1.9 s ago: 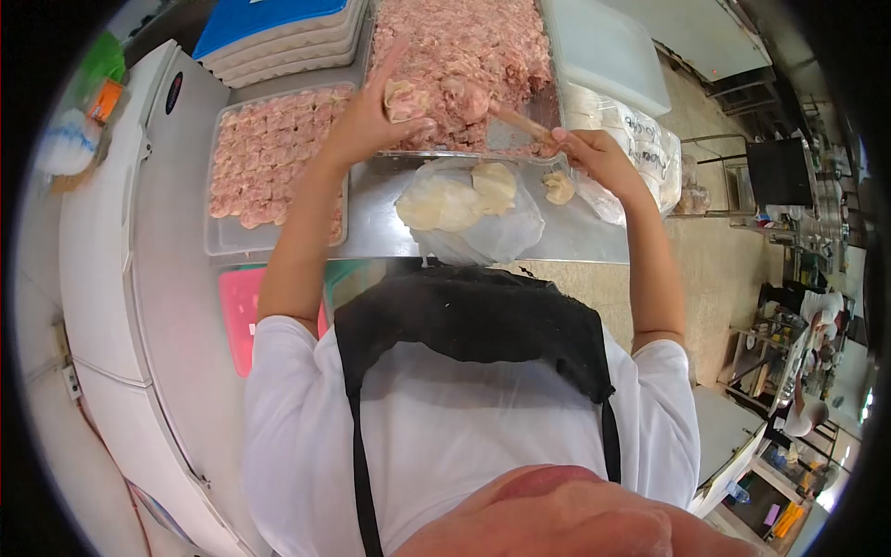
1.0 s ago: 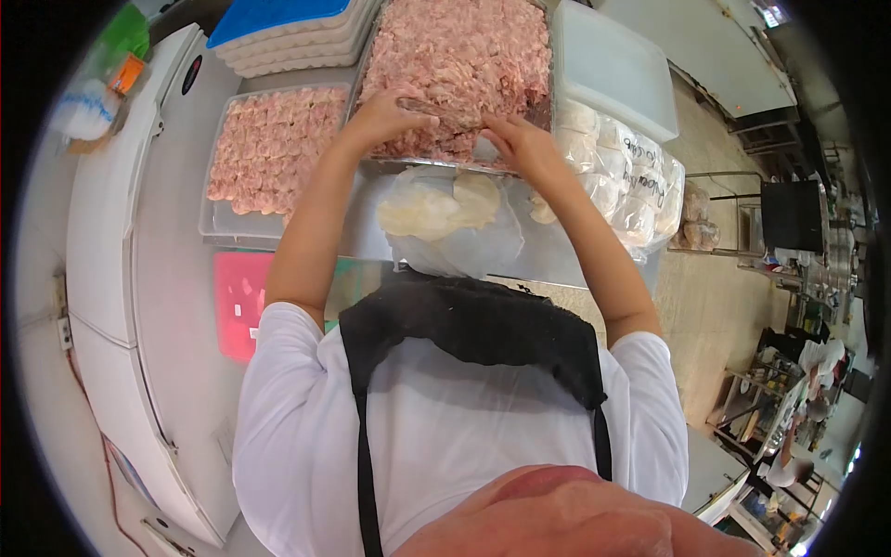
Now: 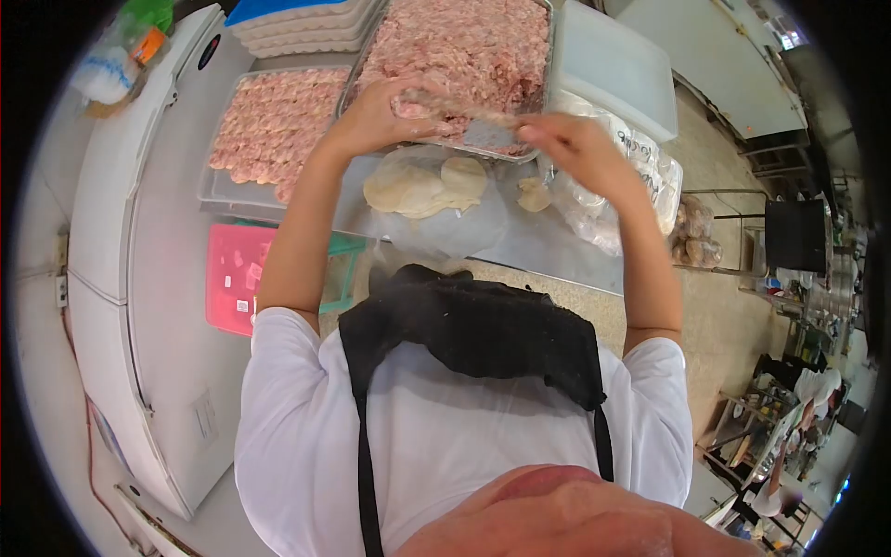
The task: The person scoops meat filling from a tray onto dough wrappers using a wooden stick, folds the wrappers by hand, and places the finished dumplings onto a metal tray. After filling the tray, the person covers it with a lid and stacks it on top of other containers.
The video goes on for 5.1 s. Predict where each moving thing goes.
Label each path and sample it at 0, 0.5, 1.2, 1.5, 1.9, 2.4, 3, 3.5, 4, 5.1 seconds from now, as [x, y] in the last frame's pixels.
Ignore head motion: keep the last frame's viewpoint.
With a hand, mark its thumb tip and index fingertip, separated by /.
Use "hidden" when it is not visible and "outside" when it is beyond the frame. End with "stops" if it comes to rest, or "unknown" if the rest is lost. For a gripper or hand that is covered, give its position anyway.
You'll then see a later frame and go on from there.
wooden spreading stick: [476, 113] [355, 122] [419, 157] [434, 140] [486, 125] [493, 115] [452, 132] [449, 111] [446, 89] [439, 61]
round dough wrapper / meat dumpling: [414, 104] [303, 136] [210, 179] [227, 176] [228, 166] [229, 174] stops
round dough wrapper / meat dumpling: [464, 177] [464, 177] [464, 177] [464, 177] [464, 177] [464, 177] [453, 198] [390, 170] [393, 116] [384, 59]
left hand: [433, 132]/[425, 90] [320, 163]/[321, 125] [219, 185]/[207, 168] [232, 181]/[222, 161] [234, 168]/[230, 144] [467, 198]/[473, 185] [455, 207]/[460, 193] [370, 144]/[383, 145] [368, 94]/[386, 94] [379, 53]/[390, 32]
right hand: [527, 136]/[524, 121] [391, 139]/[404, 126] [432, 197]/[432, 194] [447, 181]/[444, 179] [519, 127]/[532, 132] [511, 122]/[524, 123] [472, 133]/[490, 138] [416, 106]/[428, 108] [457, 102]/[458, 128] [471, 93]/[467, 103]

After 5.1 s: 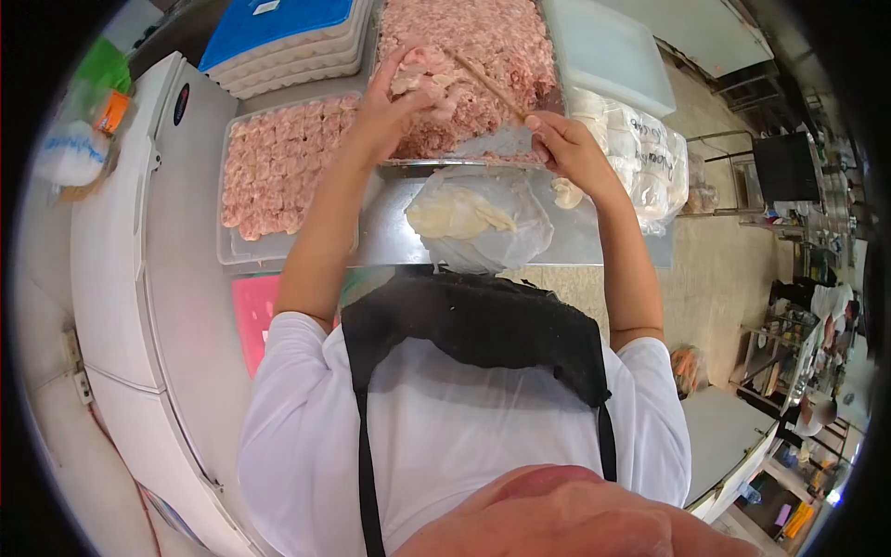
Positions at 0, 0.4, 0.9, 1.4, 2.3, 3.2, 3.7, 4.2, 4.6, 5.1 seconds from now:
wooden spreading stick: [487, 85] [470, 131] [497, 109] [537, 106] [449, 139] [415, 172] [412, 158] [515, 114] [543, 106] [514, 144]
round dough wrapper / meat dumpling: [422, 86] [421, 116] [435, 106] [451, 113] [229, 225] [224, 224] [235, 215] hidden hidden hidden
round dough wrapper / meat dumpling: hidden hidden hidden hidden hidden hidden hidden [436, 223] [476, 209] [477, 203]
left hand: [435, 84]/[426, 56] [442, 140]/[449, 97] [454, 120]/[438, 90] [476, 126]/[464, 98] [238, 236]/[223, 223] [224, 235]/[218, 221] [244, 230]/[228, 205] [343, 199]/[344, 180] [476, 222]/[474, 209] [465, 202]/[461, 194]
right hand: [531, 119]/[520, 126] [508, 153]/[498, 142] [538, 127]/[533, 113] [576, 127]/[565, 111] [495, 179]/[488, 168] [448, 221]/[441, 210] [452, 206]/[448, 198] [544, 122]/[547, 122] [571, 117]/[578, 119] [540, 144]/[542, 140]

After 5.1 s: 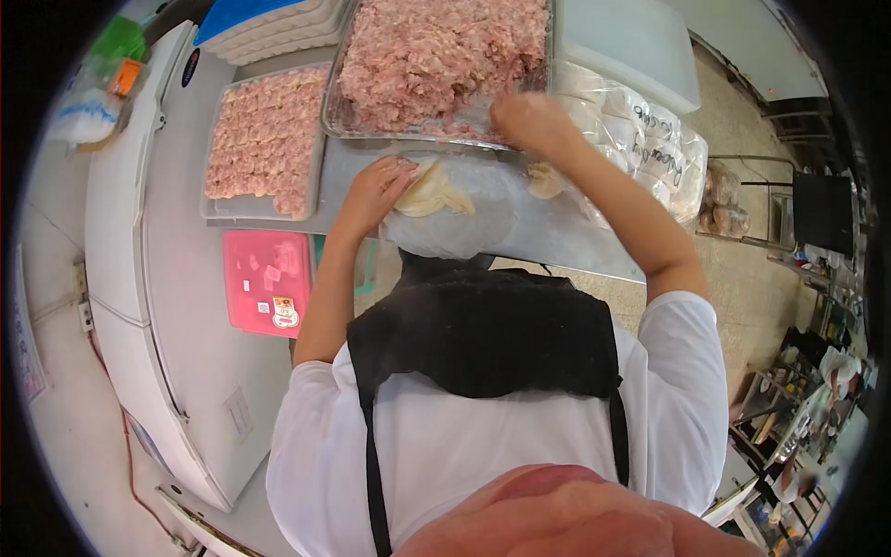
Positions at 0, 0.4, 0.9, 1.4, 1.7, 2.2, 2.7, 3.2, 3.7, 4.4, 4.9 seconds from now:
wooden spreading stick: [476, 120] [461, 128] [404, 119] [446, 92] [464, 79] [458, 75] [419, 66] [423, 88] [475, 69] [415, 105] [351, 132]
round dough wrapper / meat dumpling: [420, 181] [388, 156] [382, 169] [386, 75] [397, 68] [388, 72] [377, 63] [381, 74] [410, 82] [242, 157] [261, 202]
left hand: [410, 179]/[410, 170] [385, 150]/[386, 140] [377, 152]/[393, 146] [339, 50]/[392, 33] [354, 40]/[404, 22] [420, 84]/[412, 20] [394, 80]/[392, 61] [399, 106]/[412, 64] [434, 108]/[417, 66] [253, 176]/[250, 146] [258, 214]/[253, 175]
right hand: [506, 121]/[511, 118] [498, 129]/[515, 131] [428, 116]/[445, 132] [493, 119]/[500, 105] [514, 109]/[513, 87] [519, 105]/[513, 102] [461, 92]/[466, 73] [476, 121]/[477, 104] [540, 99]/[539, 77] [461, 141]/[465, 126] [382, 179]/[385, 167]

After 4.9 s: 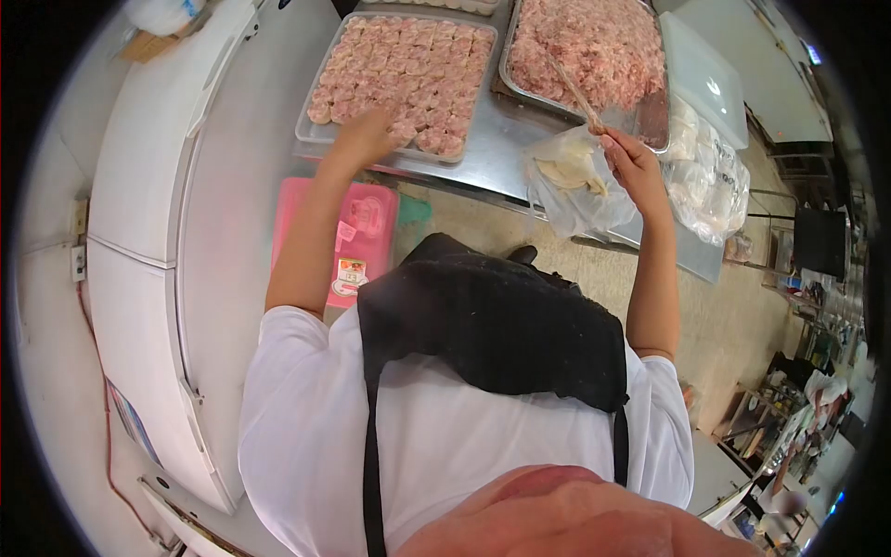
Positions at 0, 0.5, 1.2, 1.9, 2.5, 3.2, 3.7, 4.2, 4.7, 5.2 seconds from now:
wooden spreading stick: [576, 92] [614, 111] hidden hidden [593, 99] [612, 85] [576, 91] [629, 70] [627, 84] [673, 82]
round dough wrapper / meat dumpling: [394, 134] [405, 137] stops
round dough wrapper / meat dumpling: hidden [568, 163] [568, 163] [575, 134] [536, 114] [600, 145] [535, 146] [569, 70] [581, 57] [631, 58]
left hand: [391, 144]/[393, 103] [404, 139]/[406, 107] [509, 129]/[508, 110] [573, 121]/[570, 125] [534, 88]/[541, 93] [610, 133]/[612, 137] [547, 130]/[548, 135] [561, 43]/[570, 45] [565, 15]/[590, 28] [661, 77]/[639, 35]
right hand: [603, 140]/[593, 132] [632, 132]/[625, 128] [599, 111]/[595, 115] [598, 117]/[605, 120] [615, 103]/[620, 108] [640, 94]/[641, 98] [602, 100]/[606, 102] [642, 88]/[626, 94] [657, 117]/[653, 103] [703, 120]/[686, 115]

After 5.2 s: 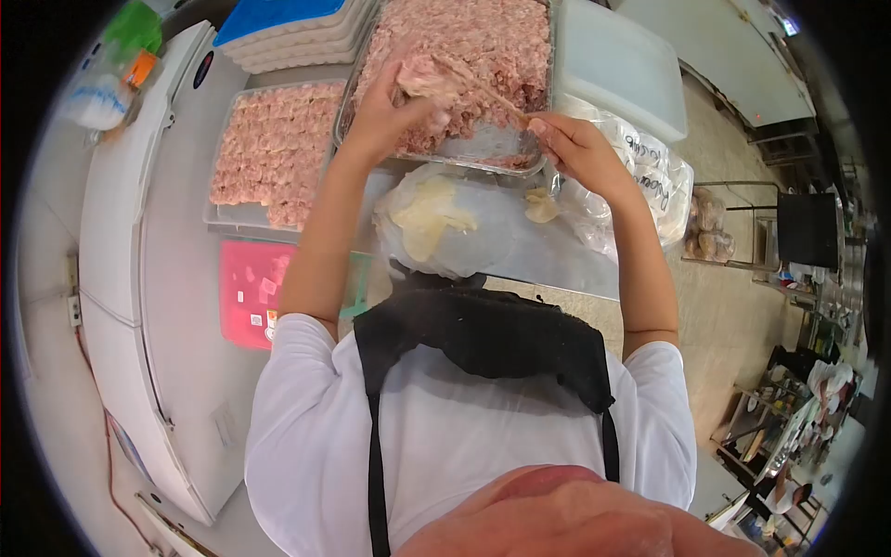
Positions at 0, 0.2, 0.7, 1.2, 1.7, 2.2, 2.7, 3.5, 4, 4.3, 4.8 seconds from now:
wooden spreading stick: [484, 88] [469, 121] [494, 111] [482, 120] [525, 103] [515, 82] [476, 117] [478, 116] [473, 104] [398, 146] [385, 169]
round dough wrapper / meat dumpling: [423, 81] [425, 105] [434, 100] [447, 112] [438, 109] [441, 103] [424, 95] [399, 107] [411, 114] [348, 144] [201, 219]
left hand: [443, 95]/[424, 49] [449, 127]/[451, 75] [456, 124]/[443, 99] [466, 131]/[463, 95] [456, 127]/[444, 86] [464, 124]/[462, 72] [437, 120]/[435, 48] [414, 129]/[410, 95] [430, 130]/[418, 98] [367, 175]/[369, 142] [209, 232]/[199, 212]
right hand: [534, 124]/[523, 122] [526, 149]/[515, 147] [533, 127]/[531, 117] [530, 140]/[521, 124] [571, 136]/[569, 125] [564, 122]/[561, 116] [511, 143]/[507, 169] [518, 138]/[523, 129] [526, 132]/[529, 113] [438, 163]/[443, 146] [408, 223]/[404, 214]

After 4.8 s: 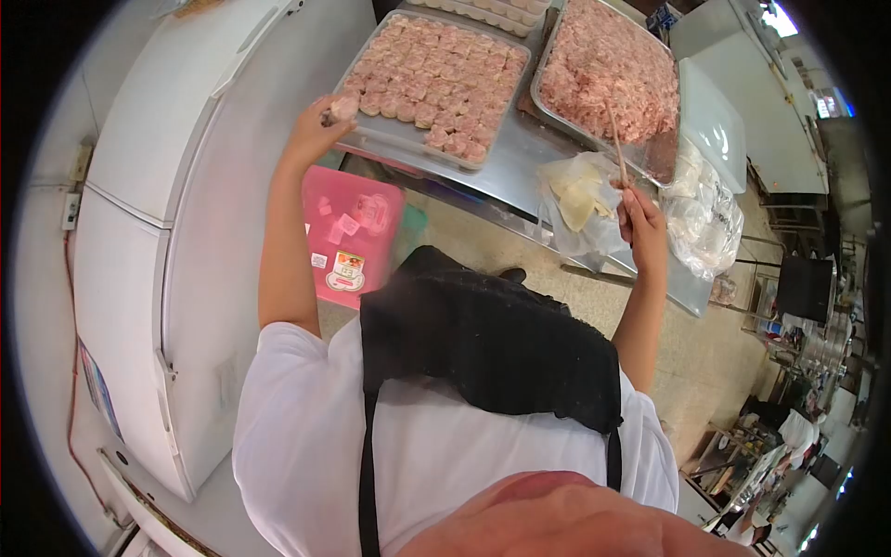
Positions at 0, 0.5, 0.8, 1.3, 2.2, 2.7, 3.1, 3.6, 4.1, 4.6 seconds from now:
wooden spreading stick: [617, 143] [605, 153] [631, 155] [662, 160] [645, 164] [649, 163] [623, 139] [590, 128] [633, 158] [695, 158]
round dough wrapper / meat dumpling: [343, 107] [392, 120] [411, 127] [412, 129] [425, 133] stops
round dough wrapper / meat dumpling: hidden hidden hidden [579, 190] [579, 190] [599, 168] [586, 182] [597, 177] [598, 190] [635, 117]
left hand: [354, 124]/[341, 99] [397, 131]/[390, 87] [420, 126]/[420, 94] [410, 132]/[416, 98] [579, 164]/[575, 151] [602, 169]/[597, 159] [589, 177]/[588, 173] [606, 171]/[606, 164] [616, 186]/[614, 176] [627, 106]/[629, 108]

